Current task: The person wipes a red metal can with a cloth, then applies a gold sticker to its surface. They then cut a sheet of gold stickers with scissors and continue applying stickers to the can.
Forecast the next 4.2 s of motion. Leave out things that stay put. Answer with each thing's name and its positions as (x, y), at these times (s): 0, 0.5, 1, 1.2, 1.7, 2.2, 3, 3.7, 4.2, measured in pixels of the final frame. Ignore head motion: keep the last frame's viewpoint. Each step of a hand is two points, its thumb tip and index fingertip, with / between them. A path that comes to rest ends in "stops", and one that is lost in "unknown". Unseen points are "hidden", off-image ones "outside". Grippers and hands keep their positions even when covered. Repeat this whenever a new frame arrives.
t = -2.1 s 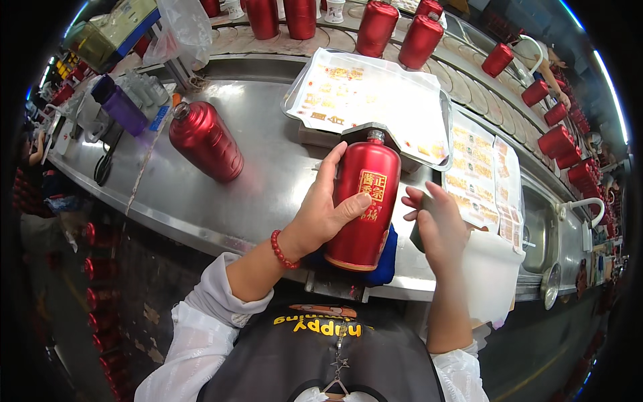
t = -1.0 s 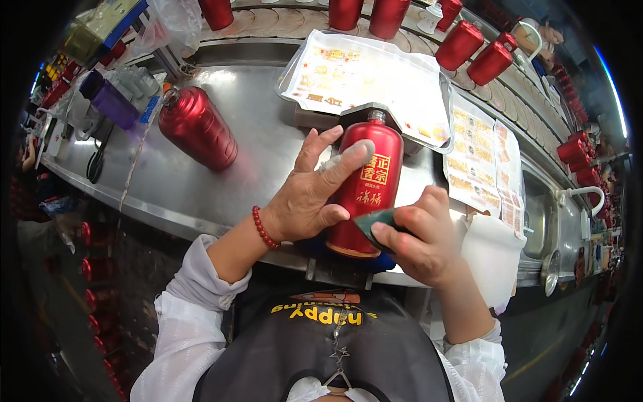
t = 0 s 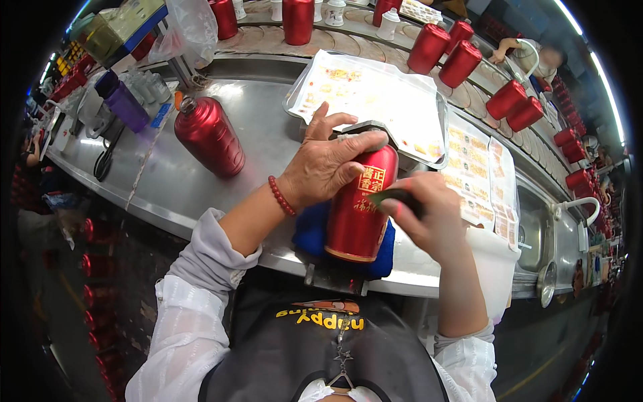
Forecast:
red bottle with square gold emblem: (362, 203) (364, 200) (359, 209) (343, 224) (155, 345) outside outside hidden hidden
red bottle with embossed front: (298, 20) (298, 20) (298, 20) (394, 38) (303, 44) (354, 91) (452, 223) (284, 309) (364, 198)
dark green scraper card: (398, 201) (392, 159) hidden hidden hidden hidden hidden (424, 217) (417, 197)
left hand: (367, 171)/(379, 135) (337, 149)/(345, 138) (380, 142)/(379, 157) (358, 156)/(360, 160) (122, 354)/(121, 346) outside outside (368, 210)/(392, 171) (376, 152)/(376, 151)
right hand: (389, 203)/(396, 190) (384, 159)/(386, 151) (432, 64)/(422, 50) (413, 14)/(425, 15) (358, 132)/(359, 127) (321, 185)/(330, 178) (450, 95)/(455, 96) (425, 146)/(399, 150) (420, 167)/(406, 167)

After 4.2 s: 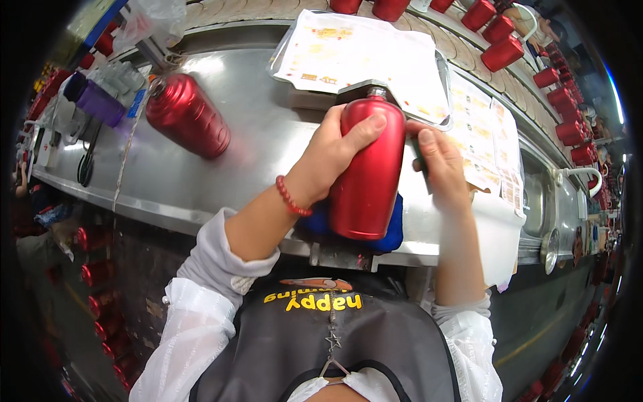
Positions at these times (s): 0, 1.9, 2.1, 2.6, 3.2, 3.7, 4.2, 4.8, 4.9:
dark green scraper card: (420, 161) hidden hidden (517, 149) (451, 135) (416, 125) stops
gold sticker with two large characters: hidden (408, 83) (419, 73) (453, 156) (396, 164) (377, 157) stops
left hand: (375, 115)/(373, 113) (353, 198)/(329, 130) (349, 231)/(330, 156) (363, 235)/(350, 144) (365, 234)/(350, 137) (366, 162)/(339, 114) (357, 152)/(339, 112) (374, 167)/(338, 114) (375, 168)/(339, 114)
right hand: (423, 129)/(406, 129) (414, 65)/(418, 62) (427, 63)/(431, 61) (484, 139)/(492, 136) (418, 130)/(428, 131) (388, 119)/(399, 121) stops

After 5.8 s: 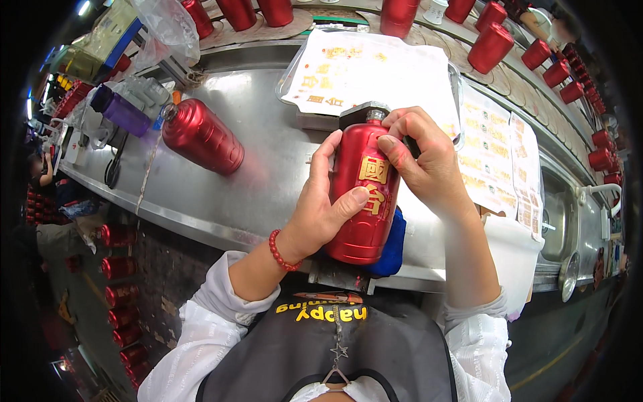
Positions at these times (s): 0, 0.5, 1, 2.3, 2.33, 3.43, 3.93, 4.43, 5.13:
dark green scraper card: (411, 146) (410, 147) (418, 140) (414, 159) (414, 159) (424, 148) (419, 170) (423, 154) (413, 160)
left hand: (365, 191)/(340, 137) (358, 170)/(343, 135) (359, 151)/(344, 127) (375, 138)/(358, 127) (375, 137)/(358, 127) (375, 168)/(392, 139) (371, 138)/(364, 122) (357, 136)/(361, 125) (367, 142)/(368, 124)
right hand: (384, 141)/(397, 141) (384, 141)/(399, 143) (399, 132)/(398, 127) (387, 159)/(402, 138) (387, 159)/(402, 138) (425, 128)/(426, 129) (425, 152)/(425, 144) (423, 152)/(415, 140) (410, 146)/(404, 137)

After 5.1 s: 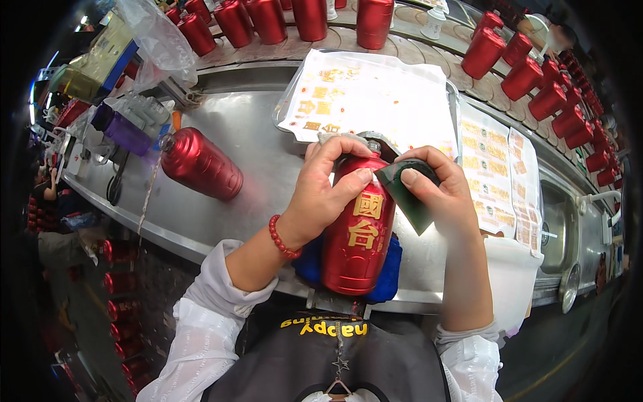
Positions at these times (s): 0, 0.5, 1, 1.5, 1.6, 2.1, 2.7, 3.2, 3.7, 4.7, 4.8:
dark green scraper card: (408, 191) (429, 168) (408, 181) hidden hidden hidden hidden (421, 184) (396, 219) (403, 219) (403, 219)
left hand: (362, 173)/(363, 154) (371, 171)/(361, 162) (370, 169)/(360, 155) (363, 163)/(361, 151) (359, 171)/(365, 153) (359, 162)/(357, 144) (373, 167)/(365, 148) (367, 235)/(385, 200) (341, 266)/(355, 223) unknown
right hand: (405, 178)/(399, 166) (425, 175)/(419, 148) (405, 196)/(383, 174) (410, 197)/(395, 163) (409, 199)/(397, 162) (408, 197)/(400, 162) (407, 199)/(399, 163) (419, 189)/(422, 163) (398, 198)/(405, 190) (410, 201)/(411, 195) (409, 202)/(412, 195)

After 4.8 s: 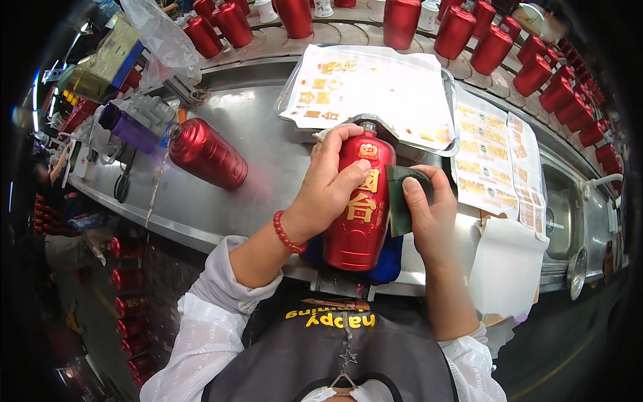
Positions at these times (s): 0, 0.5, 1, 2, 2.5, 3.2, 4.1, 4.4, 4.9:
dark green scraper card: (402, 197) (402, 198) (408, 200) (379, 233) (375, 271) hidden hidden hidden hidden
gold strip sticker with green seal: hidden hidden hidden hidden hidden (488, 122) (507, 116) (467, 161) (367, 247)
left hand: (371, 167)/(360, 137) (365, 178)/(356, 135) (367, 219)/(388, 184) (360, 266)/(328, 189) (345, 280)/(348, 201) (345, 284)/(371, 251) (364, 251)/(387, 220) (345, 220)/(360, 160) (326, 245)/(329, 252)
right hand: (407, 179)/(410, 173) (407, 179)/(410, 173) (415, 181)/(417, 175) (373, 243)/(367, 222) (374, 277)/(374, 263) (500, 124)/(507, 113) (525, 106)/(534, 108) (520, 152)/(541, 154) (424, 242)/(434, 249)

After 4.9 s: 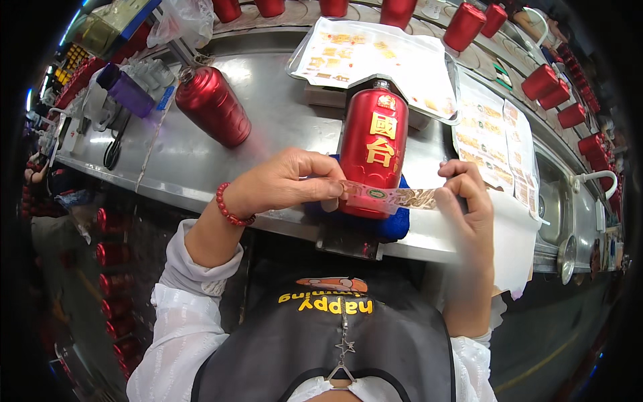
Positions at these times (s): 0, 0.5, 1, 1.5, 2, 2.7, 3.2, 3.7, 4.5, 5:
dark green scraper card: hidden hidden hidden hidden hidden hidden hidden hidden (406, 204) (397, 216)
gold strip sticker with green seal: (380, 195) (374, 186) (373, 187) (371, 187) (371, 187) (371, 186) (370, 186) (370, 186) (368, 186) (384, 183)
left hand: (339, 191)/(340, 201) (339, 176)/(333, 194) (339, 175)/(334, 193) (338, 178)/(328, 190) (360, 175)/(339, 128) (354, 195)/(335, 131) (354, 197)/(334, 130) (362, 198)/(335, 129) (347, 219)/(322, 153) (355, 209)/(368, 179)
right hand: (435, 192)/(444, 201) (421, 188)/(428, 197) (416, 188)/(424, 196) (415, 188)/(418, 193) (392, 182)/(405, 145) (380, 203)/(403, 150) (378, 206)/(404, 148) (376, 207)/(403, 148) (401, 207)/(412, 190) (403, 200)/(405, 196)

